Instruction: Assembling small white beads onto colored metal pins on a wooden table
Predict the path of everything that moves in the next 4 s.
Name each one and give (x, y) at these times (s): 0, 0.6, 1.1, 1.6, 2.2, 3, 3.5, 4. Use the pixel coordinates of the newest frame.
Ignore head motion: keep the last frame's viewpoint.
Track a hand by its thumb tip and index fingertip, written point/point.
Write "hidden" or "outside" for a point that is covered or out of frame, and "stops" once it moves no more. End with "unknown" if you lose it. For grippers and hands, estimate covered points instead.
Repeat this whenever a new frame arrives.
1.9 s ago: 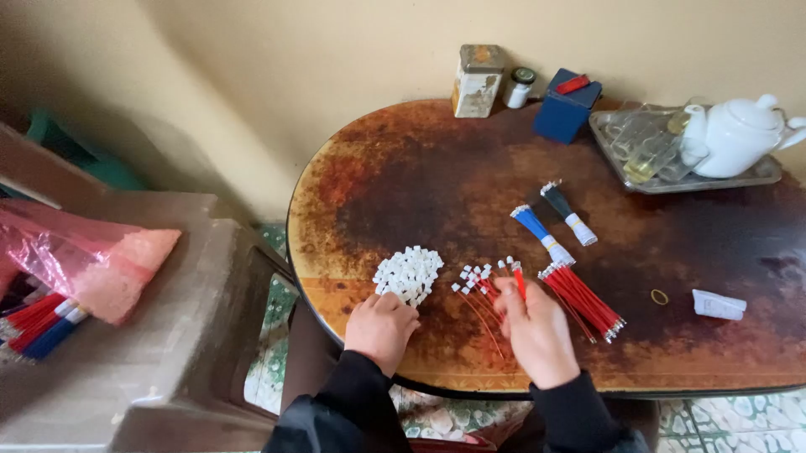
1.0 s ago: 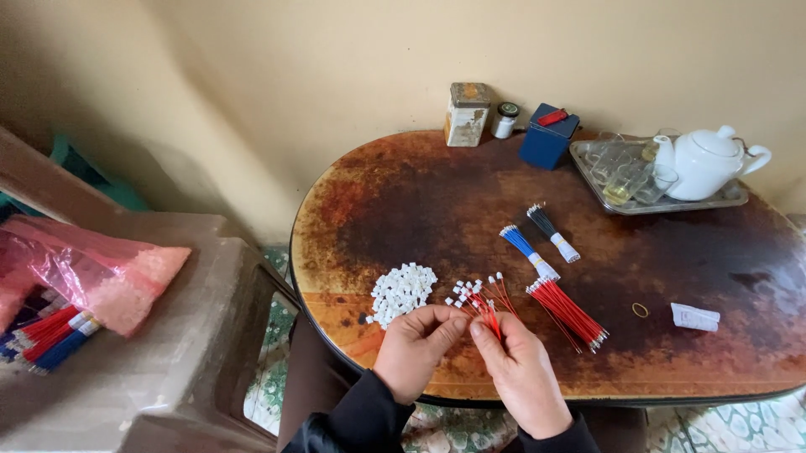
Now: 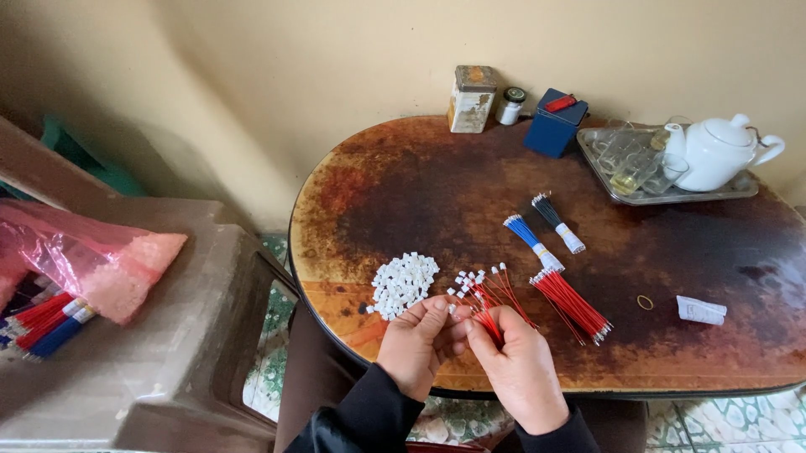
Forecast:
small bunch of red wires: (489, 325) (486, 323) (489, 326) (493, 324) (484, 326) (543, 301) (499, 311) (496, 312)
left hand: (443, 302)/(453, 304) (444, 304)/(454, 305) (445, 304)/(457, 305) (444, 305)/(457, 304) (453, 306)/(460, 306) (470, 271)/(464, 270) (407, 323)/(408, 315) (410, 314)/(402, 320)
right hand: (472, 326)/(481, 341) (469, 325)/(470, 337) (471, 327)/(475, 343) (476, 326)/(477, 339) (471, 323)/(477, 328) (532, 303)/(519, 304) (492, 315)/(483, 324) (487, 317)/(484, 332)

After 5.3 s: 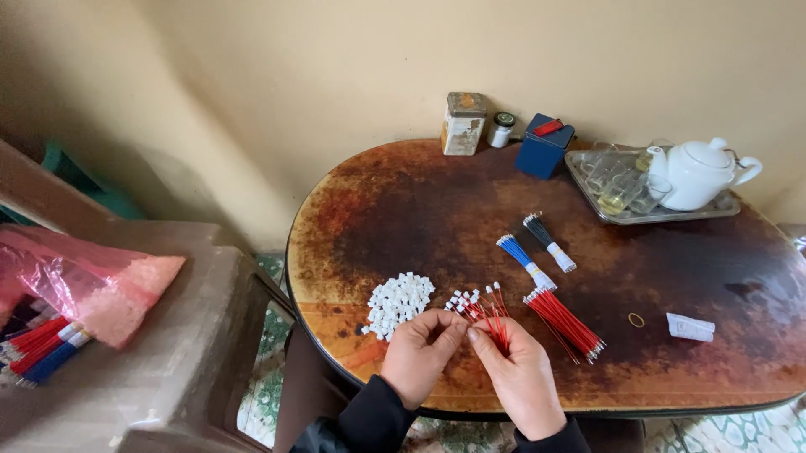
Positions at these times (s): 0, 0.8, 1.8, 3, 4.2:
small bunch of red wires: (499, 335) (495, 334) (498, 329) (485, 324) (486, 327)
left hand: (462, 324)/(466, 332) (453, 326)/(458, 323) (461, 324)/(465, 330) (447, 323)/(454, 315) (452, 324)/(462, 319)

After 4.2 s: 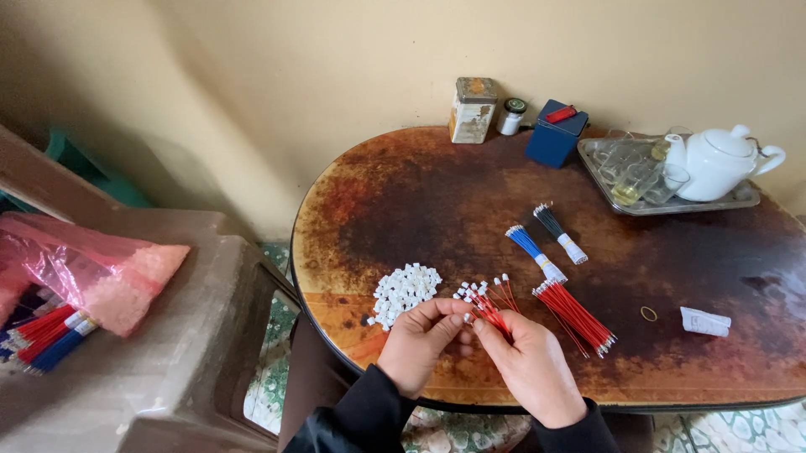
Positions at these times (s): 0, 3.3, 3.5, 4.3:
small bunch of red wires: (495, 320) hidden hidden (513, 309)
left hand: (460, 316)/(470, 311) (390, 206)/(392, 167) (405, 200)/(408, 153) (474, 301)/(486, 300)

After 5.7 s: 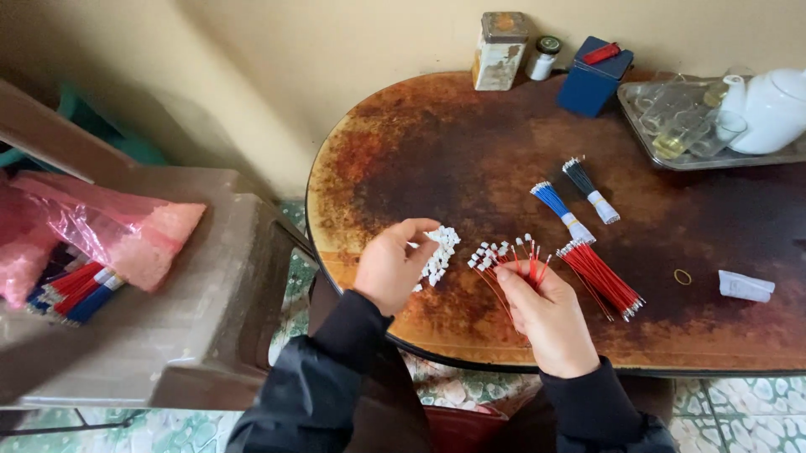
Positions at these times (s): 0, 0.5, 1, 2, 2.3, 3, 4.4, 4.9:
small bunch of red wires: (534, 272) (528, 277) (534, 284) (523, 285) (522, 284) (524, 284) (516, 270) (535, 258)
left hand: (433, 245)/(437, 232) (444, 282)/(435, 275) (446, 274)/(436, 274) (464, 278)/(470, 266) (465, 278)/(470, 267) (467, 279)/(472, 266) (455, 261)/(463, 246) (435, 290)/(434, 272)
right hand: (502, 275)/(499, 278) (501, 276)/(491, 278) (505, 283)/(497, 285) (491, 288)/(487, 292) (493, 286)/(488, 292) (493, 286)/(491, 292) (499, 271)/(497, 276) (522, 257)/(515, 256)

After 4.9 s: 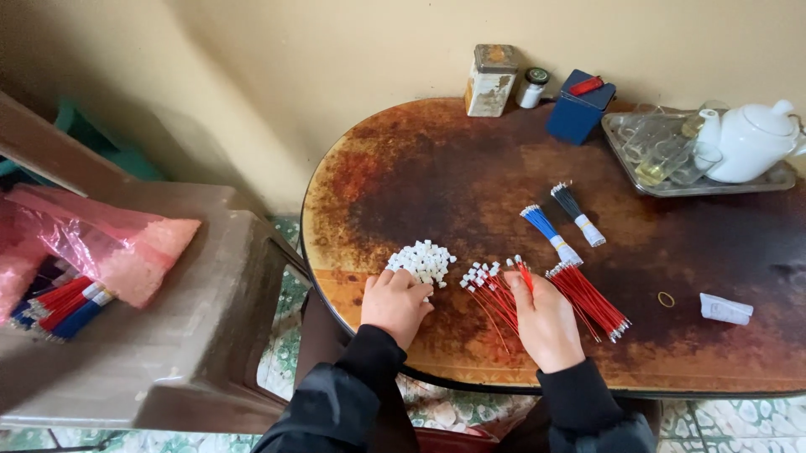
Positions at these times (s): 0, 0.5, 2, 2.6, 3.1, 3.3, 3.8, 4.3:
small bunch of red wires: (526, 279) (527, 292) (513, 297) (508, 297) (509, 296) (509, 296) (502, 296) (505, 284)
left hand: (429, 309)/(428, 291) (434, 284)/(438, 292) (459, 294)/(463, 279) (463, 295)/(469, 284) (466, 295)/(476, 286) (471, 293)/(481, 288) (473, 293)/(479, 291) (435, 260)/(436, 251)
right hand: (513, 278)/(507, 277) (512, 291)/(499, 300) (492, 299)/(488, 301) (492, 301)/(484, 309) (494, 299)/(494, 310) (497, 297)/(505, 316) (487, 298)/(488, 314) (498, 284)/(500, 290)

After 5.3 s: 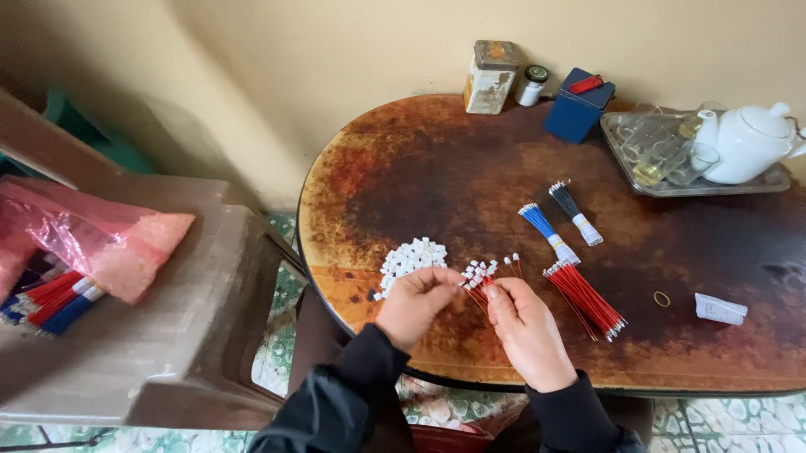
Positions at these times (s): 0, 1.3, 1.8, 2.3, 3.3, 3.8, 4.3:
small bunch of red wires: (489, 287) (497, 291) (506, 299) (508, 297) (498, 298) (499, 276) (505, 279)
left hand: (454, 289)/(461, 285) (459, 291)/(464, 277) (457, 293)/(465, 284) (459, 293)/(468, 284) (467, 294)/(474, 287) (424, 294)/(425, 287) (424, 295)/(434, 296)
right hand: (489, 289)/(488, 308) (489, 299)/(482, 305) (484, 302)/(482, 301) (486, 299)/(483, 302) (485, 298)/(487, 300) (491, 282)/(492, 287) (505, 287)/(502, 288)

